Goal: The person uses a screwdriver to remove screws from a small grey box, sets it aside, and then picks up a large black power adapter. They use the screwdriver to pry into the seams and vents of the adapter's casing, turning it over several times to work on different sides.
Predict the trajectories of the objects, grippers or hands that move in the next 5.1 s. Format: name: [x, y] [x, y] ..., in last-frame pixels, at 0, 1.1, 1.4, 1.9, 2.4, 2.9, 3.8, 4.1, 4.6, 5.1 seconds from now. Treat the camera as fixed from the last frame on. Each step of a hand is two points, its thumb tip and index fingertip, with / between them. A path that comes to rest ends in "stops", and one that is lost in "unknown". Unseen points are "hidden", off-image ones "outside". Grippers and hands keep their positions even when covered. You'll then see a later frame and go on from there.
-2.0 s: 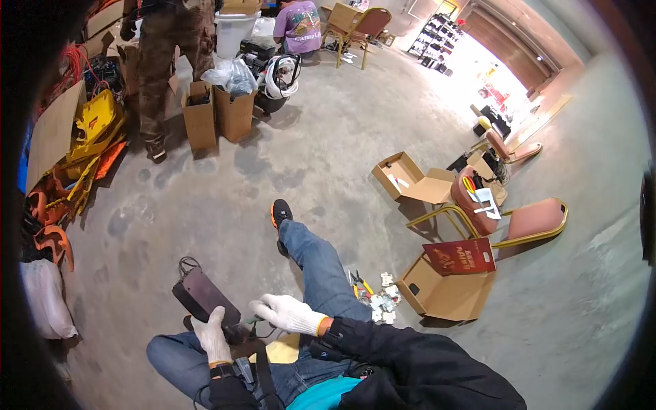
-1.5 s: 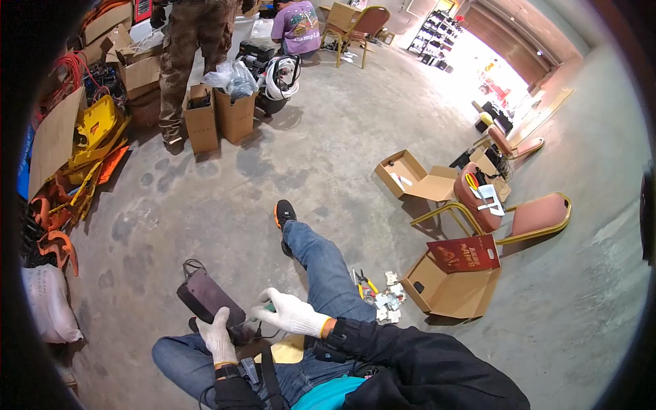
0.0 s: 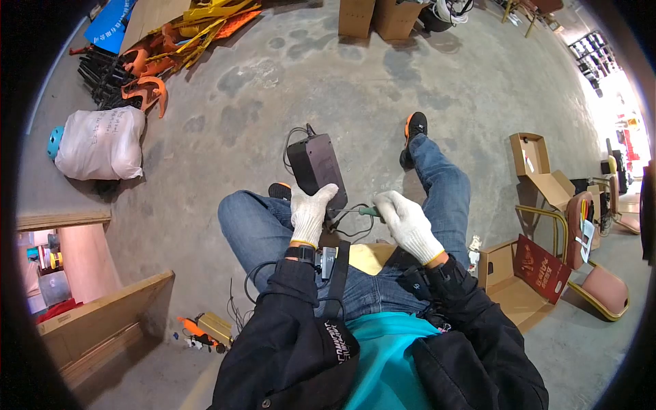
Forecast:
green-handled screwdriver: [366, 211] [367, 210] [369, 206] [371, 208] [373, 208] [371, 209] [372, 207] [371, 210] [374, 206] [382, 211]
right hand: [379, 207]/[381, 202] [381, 208]/[384, 204] [380, 205]/[386, 194] stops

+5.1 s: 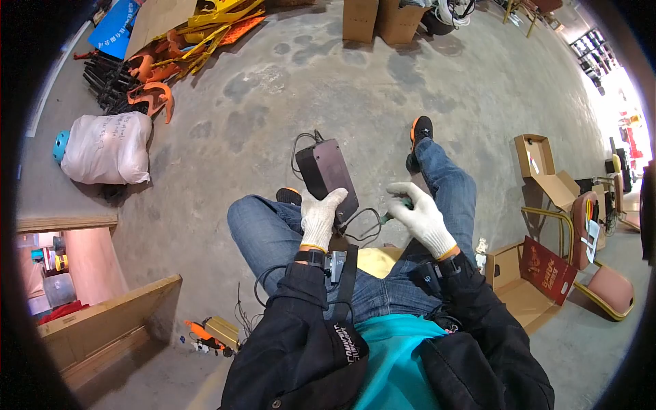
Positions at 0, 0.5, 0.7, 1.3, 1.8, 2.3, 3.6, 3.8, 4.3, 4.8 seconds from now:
black power adapter: [327, 177] [325, 175] [325, 175] [325, 172] [329, 176] [322, 179] [324, 178] [324, 175] [343, 179] [362, 213]
green-handled screwdriver: [390, 214] hidden hidden hidden hidden hidden [387, 212] [376, 221] hidden hidden
left hand: [342, 193]/[321, 185] [343, 191]/[326, 186] [343, 192]/[322, 188] [342, 191]/[329, 182] [343, 194]/[321, 182] [340, 190]/[318, 185] [332, 185]/[327, 179] [330, 182]/[330, 176] [352, 201]/[352, 204] [355, 218]/[337, 188]
right hand: [394, 204]/[393, 195] [347, 217]/[349, 212] [339, 215]/[348, 217] [338, 215]/[345, 218] [342, 213]/[348, 214] [372, 198]/[377, 201] [368, 183]/[365, 187] [356, 191]/[352, 190] [366, 191]/[374, 168] [377, 213]/[364, 187]

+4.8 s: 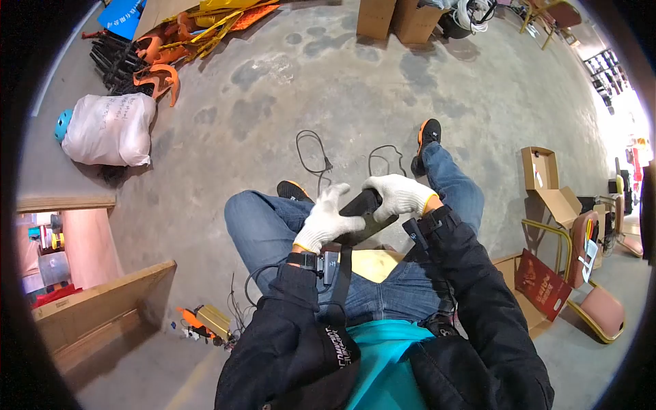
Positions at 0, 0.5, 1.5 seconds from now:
black power adapter: [364, 215] [368, 217] [345, 193]
left hand: [356, 220]/[341, 188] [373, 234]/[368, 198] [354, 196]/[342, 175]
right hand: [380, 217]/[369, 189] [386, 218]/[365, 192] [418, 168]/[407, 180]

